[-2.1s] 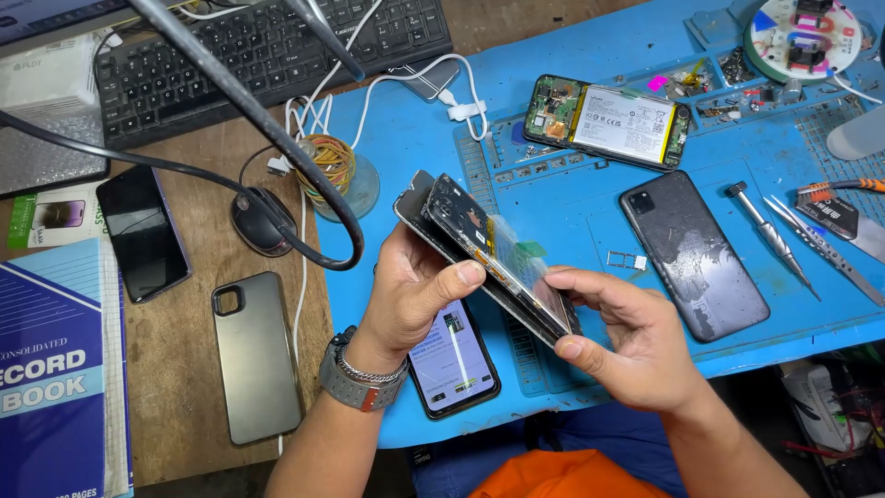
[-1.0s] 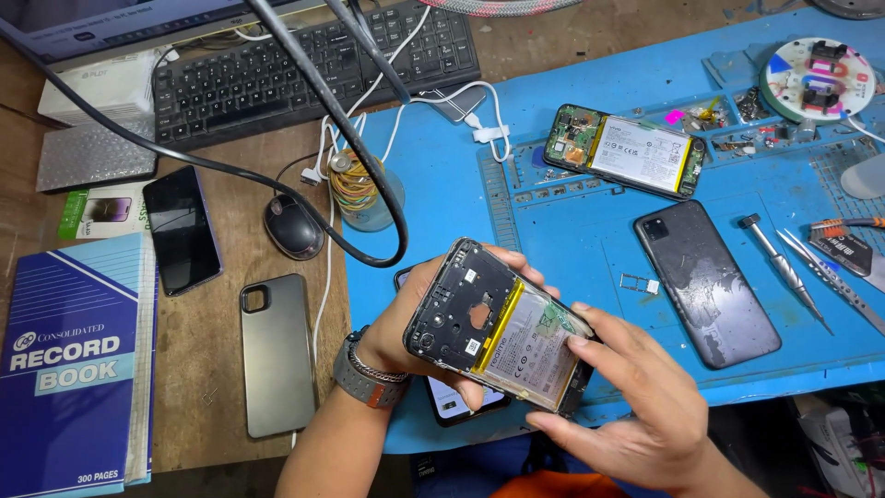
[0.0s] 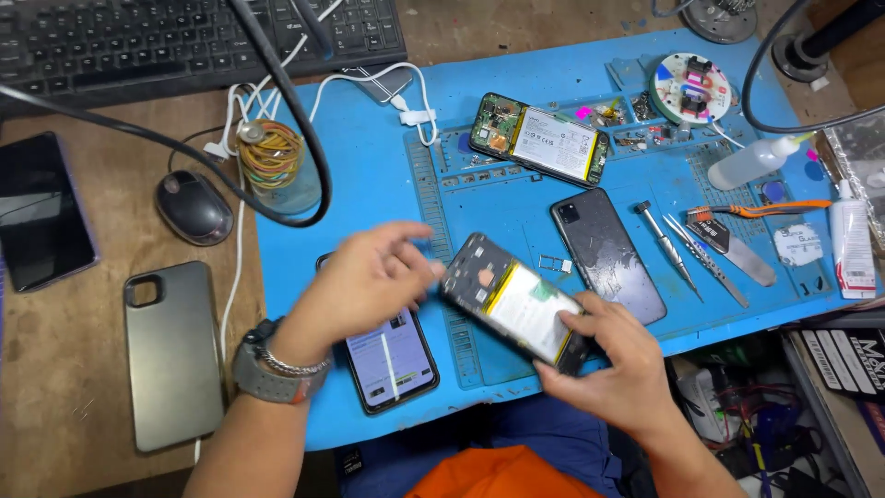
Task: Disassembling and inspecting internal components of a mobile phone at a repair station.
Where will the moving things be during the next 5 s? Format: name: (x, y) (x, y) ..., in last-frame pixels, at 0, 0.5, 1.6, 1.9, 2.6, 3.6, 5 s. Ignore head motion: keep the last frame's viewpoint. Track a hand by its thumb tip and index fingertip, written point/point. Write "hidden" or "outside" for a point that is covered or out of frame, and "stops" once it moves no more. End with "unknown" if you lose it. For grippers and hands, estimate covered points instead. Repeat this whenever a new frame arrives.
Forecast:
opened black phone with yellow-edged battery: (520, 306) (521, 307) (508, 314) (521, 323) (517, 319) (523, 328) (545, 323)
silver precision screwdriver: (666, 248) (666, 248) (666, 248) (659, 234) (541, 253) (524, 275) (545, 265)
smartphone with lit screen: (383, 346) (366, 333) (288, 332) (288, 332) (288, 332) (294, 335) (289, 330)
left hand: (439, 269)/(436, 234) (450, 336)/(342, 287) (455, 333)/(476, 259) (471, 351)/(477, 273) (473, 344)/(479, 264) (294, 438)/(263, 410) (499, 316)/(495, 289)
right hand: (540, 362)/(568, 316) (542, 360)/(565, 312) (713, 356)/(724, 327) (663, 263)/(668, 247) (535, 265)/(570, 206) (537, 298)/(536, 262) (548, 266)/(545, 243)

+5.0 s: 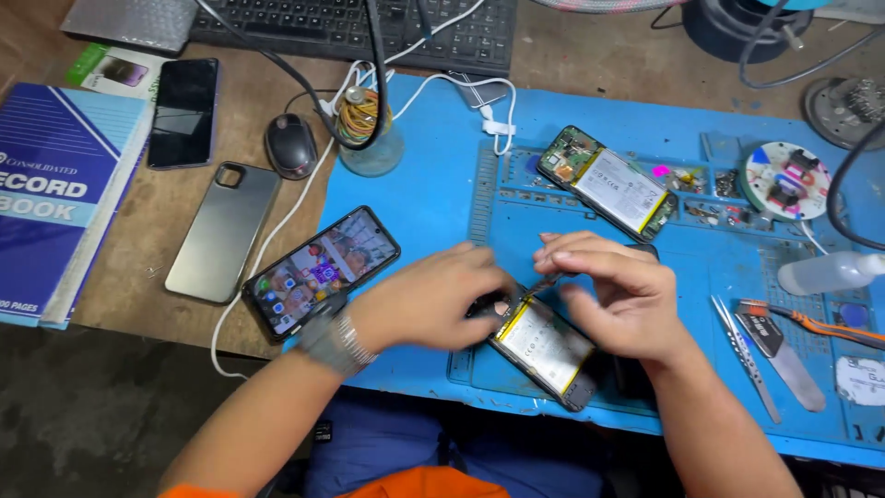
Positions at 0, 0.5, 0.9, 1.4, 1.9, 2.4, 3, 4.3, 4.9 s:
opened black phone with yellow-edged battery: (536, 343) (536, 338) (534, 336) (531, 328) (525, 330) (526, 332) (529, 336) (529, 330) (522, 328)
silver precision screwdriver: (548, 282) (557, 270) (617, 214) (546, 233) (513, 237) (497, 239) (508, 241) (616, 189) (513, 235)
left hand: (497, 323)/(505, 300) (515, 307)/(518, 294) (544, 271)/(540, 274) (481, 262)/(506, 271) (483, 268)/(504, 276) (495, 275)/(490, 275) (496, 278)/(498, 275) (536, 242)/(547, 245) (472, 273)/(486, 280)
right hand: (553, 288)/(555, 263) (545, 285)/(546, 261) (633, 225)/(672, 175) (560, 249)/(583, 209) (544, 251)/(536, 223) (511, 256)/(519, 219) (545, 249)/(535, 215) (632, 198)/(683, 152) (535, 252)/(553, 212)

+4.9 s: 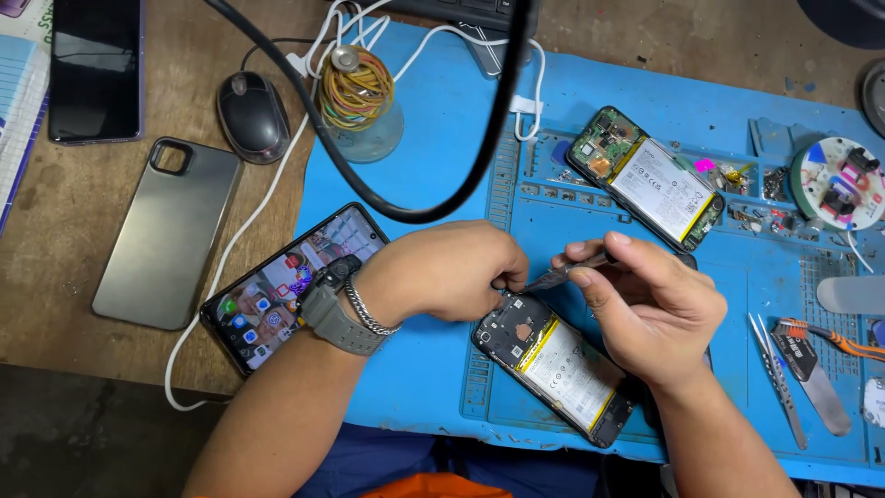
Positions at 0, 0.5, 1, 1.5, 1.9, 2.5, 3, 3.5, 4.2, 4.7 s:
silver precision screwdriver: (564, 273) (538, 298) (543, 295) (549, 290) (609, 260) (647, 259) (555, 290) (536, 311) (559, 297) (698, 229)
left hand: (490, 293)/(506, 299) (486, 287)/(489, 292) (490, 288)/(500, 298) (491, 290)/(509, 297) (528, 293)/(513, 300) (529, 281)/(545, 287) (498, 293)/(521, 305) (493, 294)/(509, 317) (505, 309)/(519, 309) (572, 282)/(570, 289)
right hand: (576, 279)/(610, 239) (547, 314)/(565, 306) (564, 304)/(580, 296) (582, 292)/(592, 277) (626, 267)/(685, 218) (658, 272)/(722, 211) (575, 297)/(591, 263) (566, 323)/(576, 311) (579, 304)/(602, 280) (733, 224)/(811, 186)

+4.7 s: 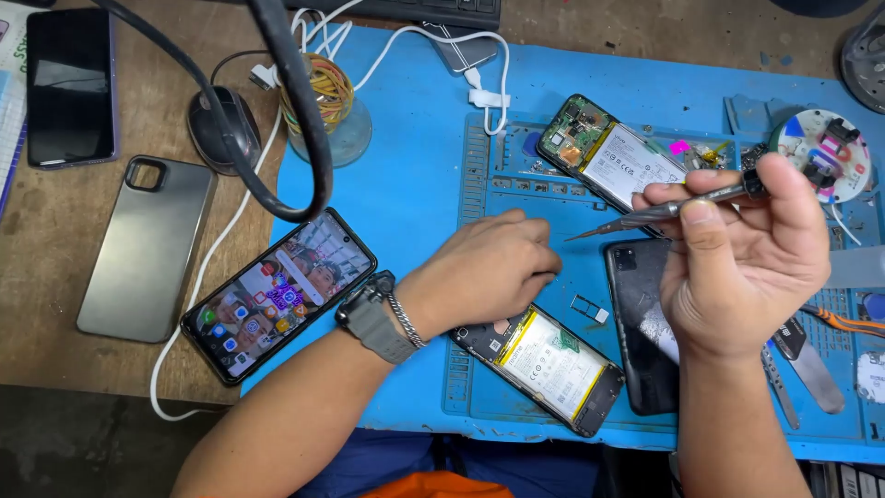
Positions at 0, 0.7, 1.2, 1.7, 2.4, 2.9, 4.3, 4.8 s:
silver precision screwdriver: (664, 212) (518, 283) (489, 312) (494, 306) (654, 214) (599, 253) (499, 323) (521, 309)
left hand: (549, 273)/(550, 281) (453, 278)/(476, 290) (455, 281)/(456, 286) (453, 297)/(471, 315) (510, 274)/(515, 291) (471, 281)/(497, 294) (464, 299)/(478, 315) (466, 322)/(471, 330)
right hand: (698, 204)/(768, 160) (544, 280)/(567, 245) (526, 318)/(510, 303) (533, 322)/(535, 286) (689, 207)/(751, 167) (631, 257)/(696, 217) (535, 334)/(539, 324) (544, 315)/(559, 292)

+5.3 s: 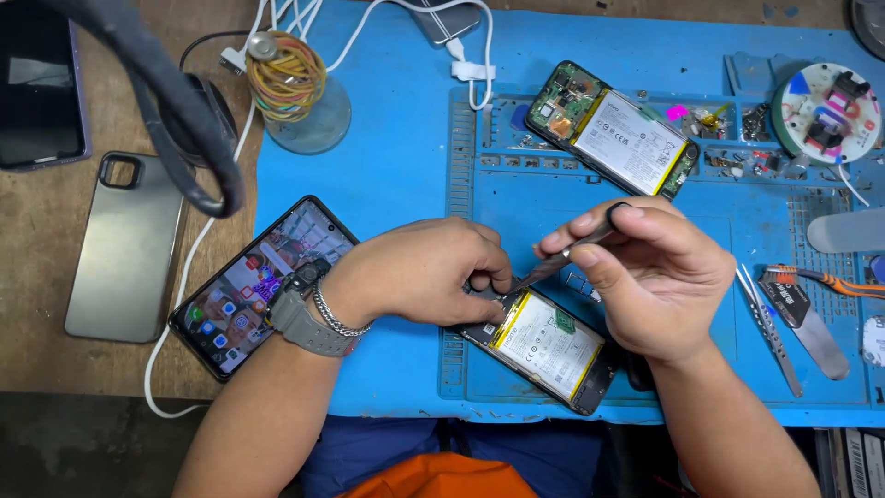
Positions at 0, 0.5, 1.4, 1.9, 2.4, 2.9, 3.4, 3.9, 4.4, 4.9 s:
opened black phone with yellow-edged battery: (536, 342) (533, 342) (526, 337) (526, 337) (529, 343) (528, 347) (531, 341) (517, 343) (508, 337) (520, 346)
silver precision screwdriver: (564, 257) (648, 199) (536, 280) (514, 320) (525, 315) (529, 308) (676, 187) (497, 290) (461, 343) (466, 338)
left hand: (498, 315)/(494, 301) (536, 252)/(543, 242) (479, 286)/(482, 263) (485, 288)/(489, 261) (488, 302)/(506, 291) (498, 316)/(498, 314) (544, 254)/(546, 259) (468, 286)/(465, 264) (480, 280)/(472, 262) (476, 281)/(477, 264)
right hand: (580, 258)/(617, 219) (675, 184)/(738, 144) (554, 274)/(574, 233) (525, 361)/(538, 338) (560, 335)/(544, 312) (542, 326)/(547, 294) (711, 178)/(795, 125) (525, 297)/(542, 252) (471, 383)/(473, 373) (473, 361)/(481, 364)

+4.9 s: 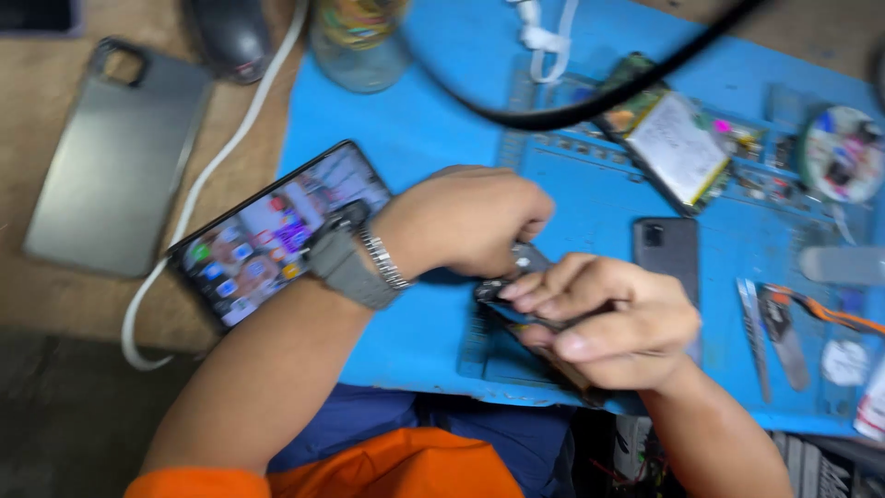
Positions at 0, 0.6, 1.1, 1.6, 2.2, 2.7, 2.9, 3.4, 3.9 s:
opened black phone with yellow-edged battery: (546, 332) (549, 326) (552, 327) (567, 330) (554, 332) (546, 330) (546, 330) (546, 330) (556, 330)
silver precision screwdriver: (532, 318) (544, 311) (551, 287) (689, 209) (720, 198) (711, 304) (768, 313) (628, 164) (686, 234)
scuffed dark phone back cover: (666, 284) (666, 284) (666, 284) (666, 284) (666, 284) (661, 303) (692, 311) (528, 127) (502, 139)
left hand: (510, 261)/(515, 244) (509, 260)/(511, 242) (514, 254)/(520, 244) (577, 251)/(568, 255) (600, 249)/(587, 253) (584, 227)/(574, 232) (588, 165)/(554, 185) (571, 156)/(553, 175) (483, 327)/(511, 260)
right hand: (531, 343)/(557, 347) (552, 327)/(583, 333) (571, 295)/(624, 261) (704, 218)/(787, 158) (748, 189)/(819, 133) (625, 327)/(682, 297) (705, 317)/(737, 354) (535, 166)/(528, 169) (697, 235)/(763, 167)

